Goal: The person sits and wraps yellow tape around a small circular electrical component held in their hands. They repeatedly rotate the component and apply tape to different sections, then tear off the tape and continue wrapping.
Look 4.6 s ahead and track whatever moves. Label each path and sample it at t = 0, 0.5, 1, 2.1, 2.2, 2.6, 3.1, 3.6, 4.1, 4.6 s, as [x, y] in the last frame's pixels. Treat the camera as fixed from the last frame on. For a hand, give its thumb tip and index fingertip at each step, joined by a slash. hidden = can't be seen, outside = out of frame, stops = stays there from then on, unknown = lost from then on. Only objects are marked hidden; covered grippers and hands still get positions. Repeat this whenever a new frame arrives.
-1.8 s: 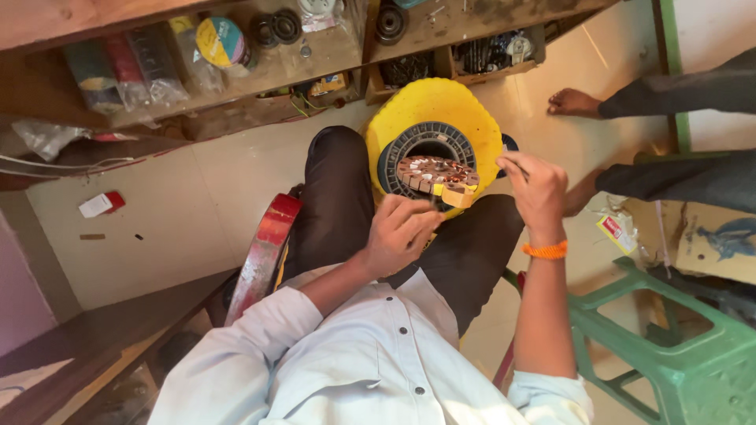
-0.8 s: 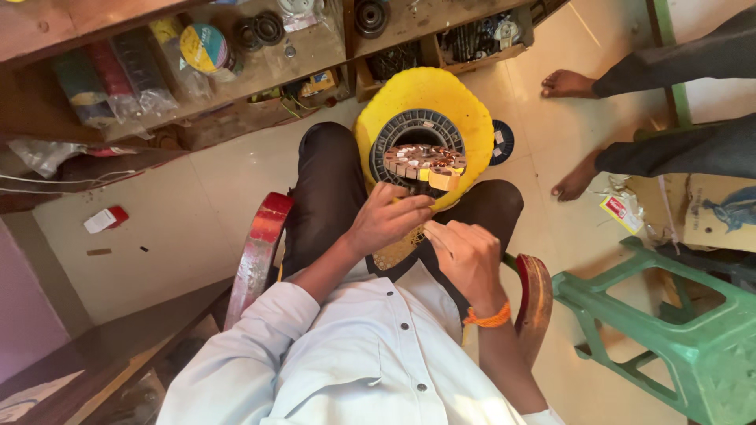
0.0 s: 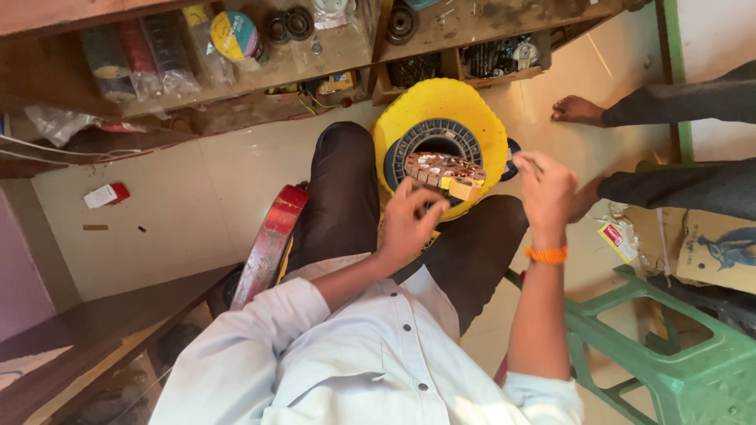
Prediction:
round motor stator with copper windings and yellow tape: [445, 172] [460, 168] [456, 174] [443, 182] [444, 184] [448, 183] [451, 183] [436, 187] [436, 187] [442, 180]
thin dark wire-guide tool: [530, 164] hidden hidden hidden hidden hidden hidden hidden [487, 164] [506, 216]
left hand: [444, 207]/[440, 205] [444, 192]/[472, 154] [432, 194]/[457, 145] [417, 198]/[445, 156] [417, 196]/[445, 158] [415, 196]/[446, 153] [421, 194]/[448, 164] [429, 234]/[431, 227] [434, 205]/[435, 206] [447, 227]/[442, 223]
right hand: [518, 159]/[521, 155] [492, 230]/[494, 226] [512, 196]/[510, 196] [456, 237]/[452, 222] [458, 236]/[455, 219] [460, 244]/[457, 233] [449, 245]/[443, 227] [466, 270]/[467, 261] [470, 160]/[472, 154] [502, 215]/[502, 209]

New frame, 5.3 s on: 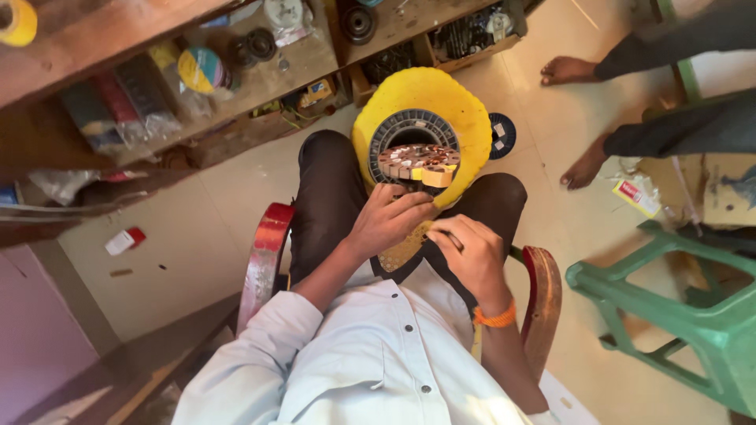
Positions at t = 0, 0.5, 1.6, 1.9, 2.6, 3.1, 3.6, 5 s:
thin dark wire-guide tool: [448, 236] [451, 148] [439, 206] [454, 222] [464, 118] [540, 130] hidden [494, 150]
left hand: [422, 220]/[430, 208] [424, 187]/[430, 187] [426, 178]/[423, 183] [432, 219]/[436, 205] [426, 188]/[428, 189] [430, 176]/[430, 177] stops
right hand: [433, 232]/[438, 226] [438, 147]/[437, 142] [435, 198]/[431, 189] [441, 218]/[442, 212] [449, 119]/[449, 111] [527, 126]/[530, 119] [485, 259]/[478, 251] [476, 147]/[474, 139]

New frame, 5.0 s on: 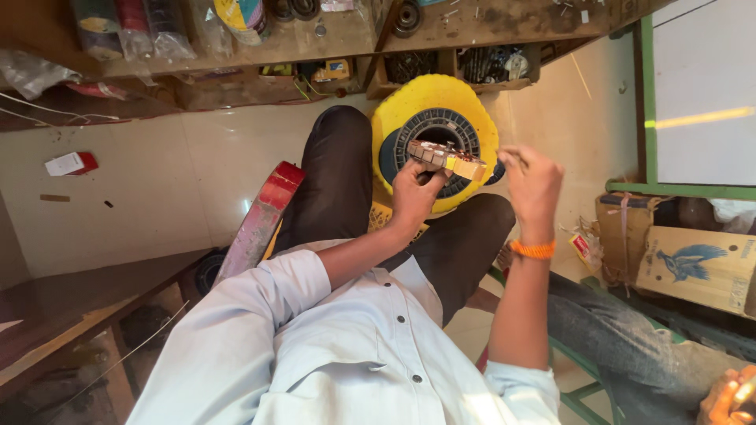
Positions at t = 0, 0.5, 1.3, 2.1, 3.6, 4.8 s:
thin dark wire-guide tool: [517, 159] [487, 212] hidden [492, 137] [468, 226] [491, 123]
left hand: [448, 170]/[447, 167] [442, 174]/[441, 176] [445, 193]/[448, 191] [446, 185]/[451, 185] [447, 213]/[446, 200] [455, 170]/[452, 169]
right hand: [502, 153]/[501, 145] [486, 207]/[481, 196] [483, 185]/[486, 182] [478, 137]/[477, 131] [466, 227]/[465, 219] [481, 124]/[479, 120]

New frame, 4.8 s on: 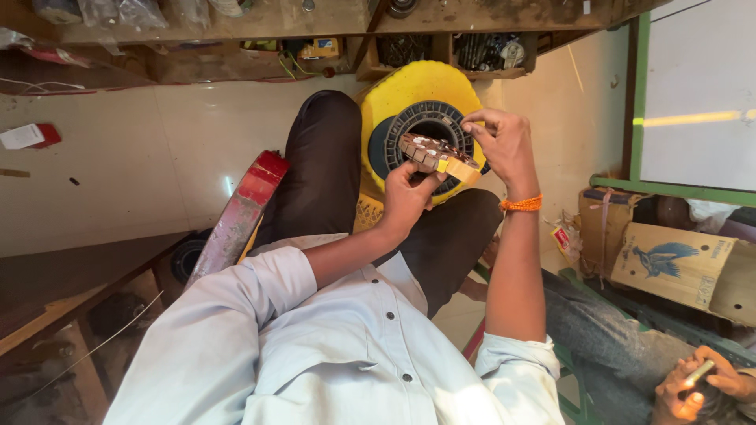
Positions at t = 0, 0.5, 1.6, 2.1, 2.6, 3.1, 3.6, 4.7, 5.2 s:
round motor stator with copper windings and yellow tape: [439, 157] [439, 157] [449, 115] [446, 120] [448, 115] [438, 135] [432, 152] [437, 169] [430, 165]
thin dark wire-guide tool: [482, 126] [500, 211] hidden hidden hidden hidden hidden hidden hidden
left hand: [442, 174]/[439, 173] [442, 174]/[439, 174] [434, 139]/[458, 104] [441, 137]/[464, 106] [434, 140]/[452, 114] [405, 189]/[428, 169] [402, 157]/[422, 145] [401, 172]/[442, 135] [423, 169]/[461, 148]
right hand: [471, 127]/[470, 122] [490, 208]/[488, 197] [434, 181]/[437, 168] [418, 185]/[430, 180] [429, 168]/[433, 162] [435, 196]/[433, 178] [425, 206]/[421, 182] [417, 222]/[414, 198] [419, 227]/[411, 201]

